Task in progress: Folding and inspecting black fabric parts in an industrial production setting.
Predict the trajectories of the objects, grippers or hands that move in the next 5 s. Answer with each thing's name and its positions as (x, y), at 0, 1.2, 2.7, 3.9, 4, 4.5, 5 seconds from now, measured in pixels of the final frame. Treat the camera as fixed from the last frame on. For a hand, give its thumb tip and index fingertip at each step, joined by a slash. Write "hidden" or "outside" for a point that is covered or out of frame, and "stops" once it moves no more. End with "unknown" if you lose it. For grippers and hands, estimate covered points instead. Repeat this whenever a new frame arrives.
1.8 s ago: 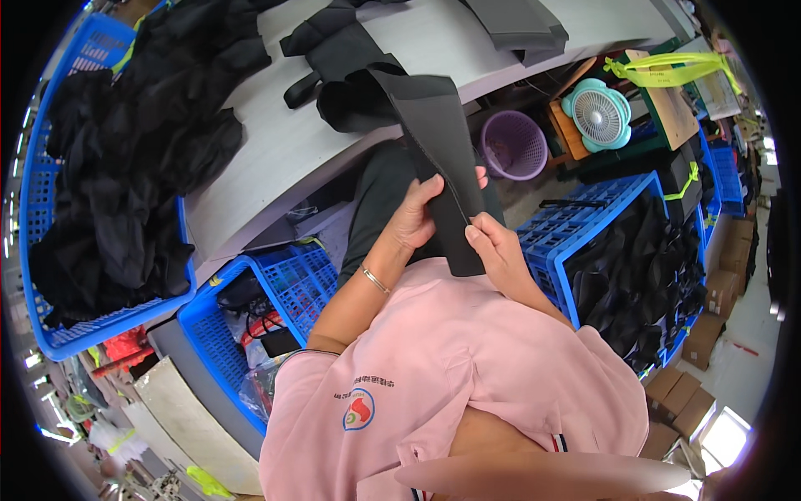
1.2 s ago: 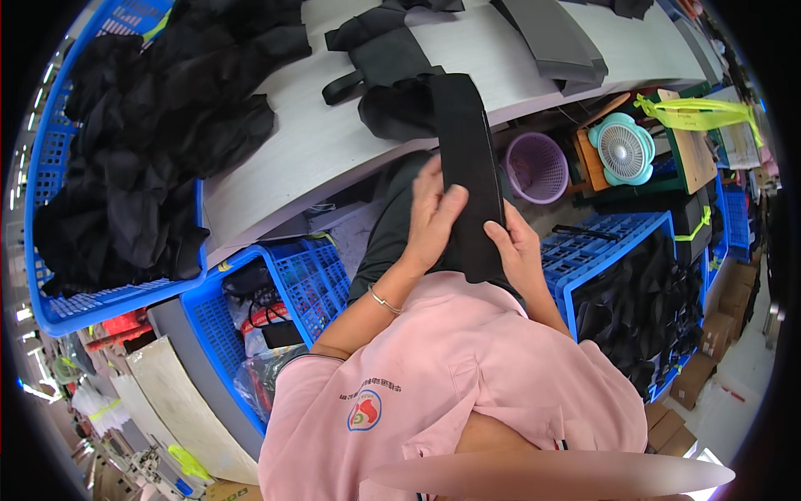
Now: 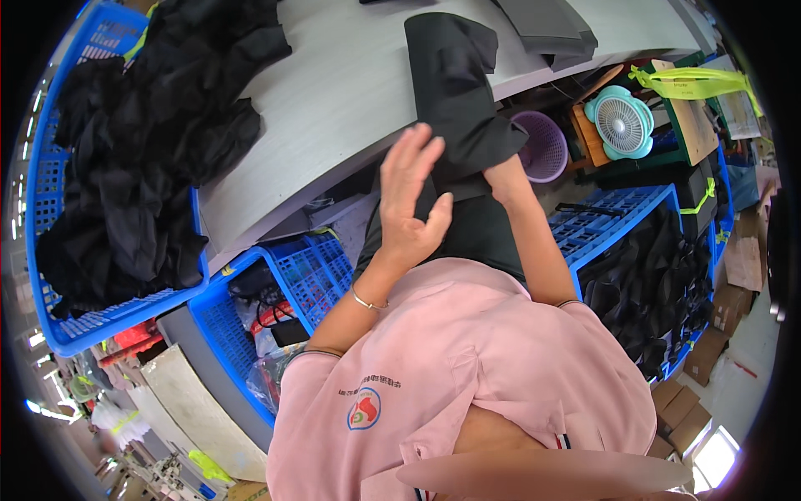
black fabric pouch with strap: (456, 98) (453, 112) (405, 65) (378, 97) (382, 103) (380, 145) (421, 181)
left hand: (442, 196)/(438, 143) (450, 178)/(449, 140) (404, 154)/(408, 145) (440, 154)/(448, 148) (428, 166)/(435, 159) (352, 157)/(368, 159) (371, 176)/(395, 167)
right hand: (467, 136)/(467, 117) (480, 132)/(465, 121) (391, 138)/(382, 106) (375, 185)/(364, 167) (379, 182)/(371, 171) (386, 244)/(388, 235) (465, 177)/(458, 187)

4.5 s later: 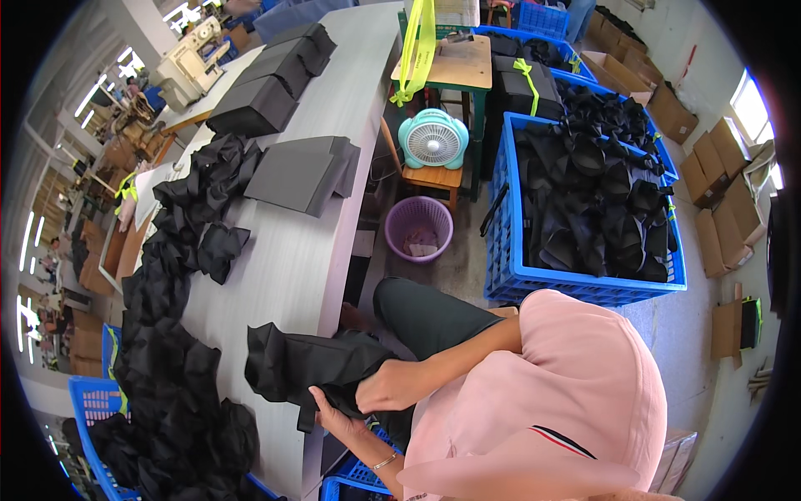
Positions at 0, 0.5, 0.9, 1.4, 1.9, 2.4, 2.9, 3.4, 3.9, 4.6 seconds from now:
black fabric pouch with strap: (315, 366) (354, 364) (363, 368) (369, 362) (351, 367) (360, 366) (359, 362) (372, 353) (385, 347) (573, 213)
left hand: (309, 387)/(321, 378) (326, 390)/(339, 367) (335, 381)/(329, 369) (354, 375)/(346, 363) (345, 377)/(330, 368) (341, 380)/(338, 369) (339, 369)/(338, 360) (346, 372)/(342, 359) (384, 359)/(361, 347) (361, 338)/(352, 327)
right hand: (375, 415)/(372, 409) (367, 338)/(372, 346) (371, 350)/(391, 343) (374, 339)/(363, 338) (363, 313)/(345, 297) (337, 273)/(332, 275) (338, 277)/(332, 271) (386, 330)/(392, 328) (385, 332)/(398, 317) (581, 190)/(595, 174)

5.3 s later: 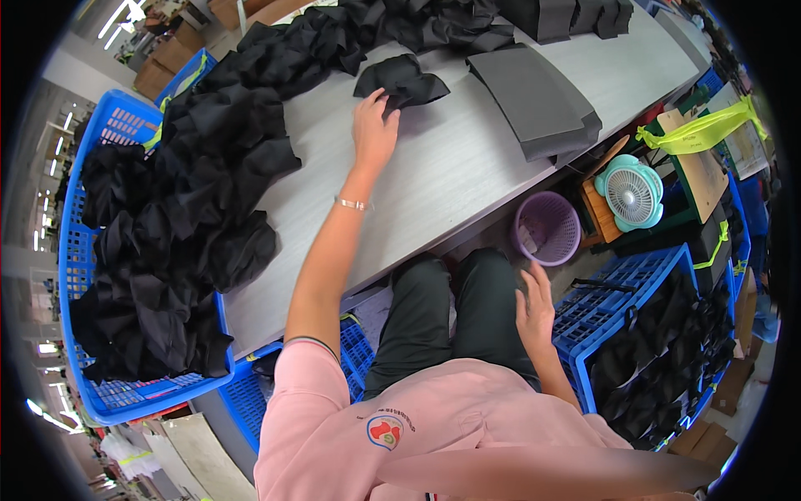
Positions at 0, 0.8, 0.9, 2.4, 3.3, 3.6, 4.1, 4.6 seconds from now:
black fabric pouch with strap: (400, 81) (385, 214) (398, 214) (503, 336) (488, 350) (520, 292) (523, 278) (469, 276)
left hand: (398, 115)/(385, 99) (383, 242)/(382, 232) (386, 240)/(386, 232) (464, 292)/(471, 277) (455, 309)/(462, 299) (495, 349)/(489, 304) (468, 281)/(472, 282) (426, 197)/(428, 195)
right hand: (523, 293)/(528, 270) (418, 276)/(413, 264) (408, 280)/(403, 268) (471, 293)/(475, 253) (504, 332)/(494, 304) (525, 266)/(510, 243) (507, 263)/(517, 240) (507, 333)/(503, 311)

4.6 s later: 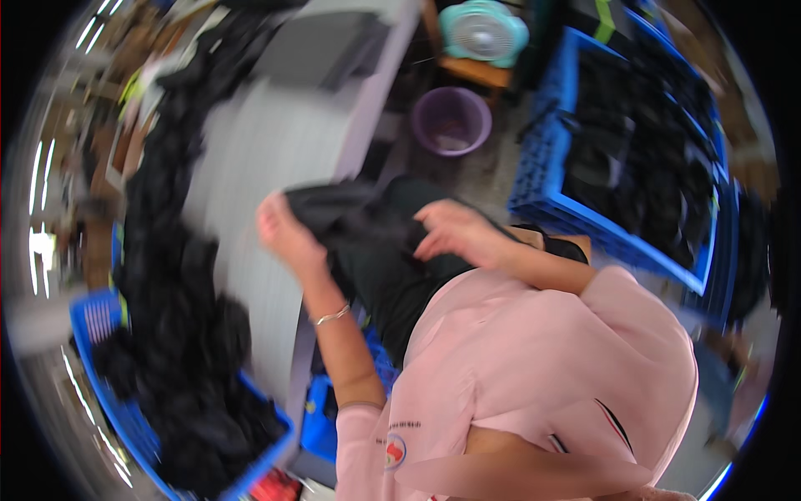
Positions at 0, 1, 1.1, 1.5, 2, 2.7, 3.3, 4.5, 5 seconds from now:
black fabric pouch with strap: (350, 218) (423, 296) (402, 309) (359, 298) (361, 264) (404, 258) (342, 237) (257, 218) (259, 219)
left hand: (277, 197)/(281, 194) (415, 266)/(423, 248) (426, 248)/(428, 231) (300, 241)/(303, 222) (352, 232)/(341, 205) (408, 308)/(409, 275) (328, 271)/(327, 253) (261, 243)/(268, 223) (291, 233)/(279, 229)
right hand: (430, 230)/(420, 217) (396, 269)/(393, 260) (474, 255)/(467, 244) (379, 240)/(377, 227) (382, 190)/(381, 203) (406, 212)/(400, 204) (374, 165)/(369, 165) (304, 199)/(296, 199) (293, 201)/(289, 202)

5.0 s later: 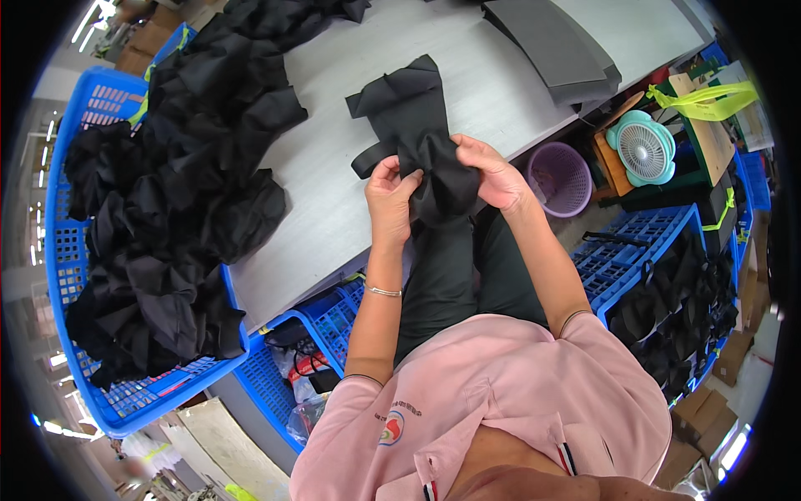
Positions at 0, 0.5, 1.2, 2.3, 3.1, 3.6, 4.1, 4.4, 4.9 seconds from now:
black fabric pouch with strap: (413, 138) (401, 119) (400, 117) (400, 117) (433, 116) (499, 160) (506, 168) (517, 174) (527, 192)
dark gray insert sheet: (548, 44) (548, 44) (561, 38) (503, 235) (451, 183) (479, 220) (502, 253) (511, 251) hidden
left hand: (417, 172)/(408, 158) (398, 173)/(365, 159) (405, 201)/(380, 181) (519, 250)/(523, 239) (395, 182)/(411, 160) (479, 248)/(505, 233) (488, 260)/(457, 220) (485, 238)/(478, 200) (502, 251)/(515, 224)
right hand: (454, 151)/(443, 145) (450, 163)/(462, 170) (569, 90)/(564, 63) (521, 287)/(529, 260) (488, 244)/(480, 208) (500, 250)/(502, 235) (519, 197)/(511, 180) (529, 197)/(514, 182) (530, 203)/(512, 190)

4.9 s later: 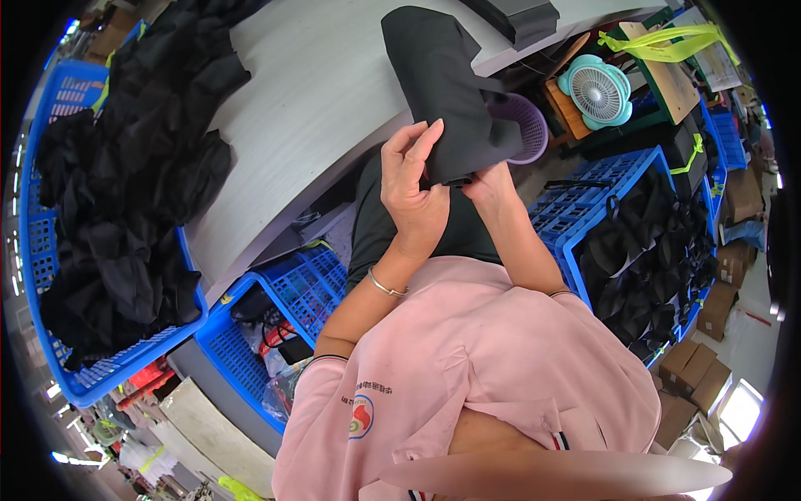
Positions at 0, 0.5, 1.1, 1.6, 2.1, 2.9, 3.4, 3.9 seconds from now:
black fabric pouch with strap: (448, 94) (448, 84) (425, 53) (348, 79) (359, 67) (352, 86) (361, 94) (378, 160)
left hand: (436, 163)/(439, 125) (438, 168)/(431, 119) (394, 167)/(371, 126) (328, 169)/(317, 148) (382, 148)/(385, 141) (365, 152)/(359, 136) (399, 157)/(394, 141) (360, 184)/(360, 170)
right hand: (463, 118)/(446, 111) (468, 111)/(449, 101) (406, 92)/(391, 90) (384, 105)/(381, 102) (395, 136)/(396, 120) (369, 150)/(370, 136) (377, 175)/(372, 162) (451, 207)/(448, 197)

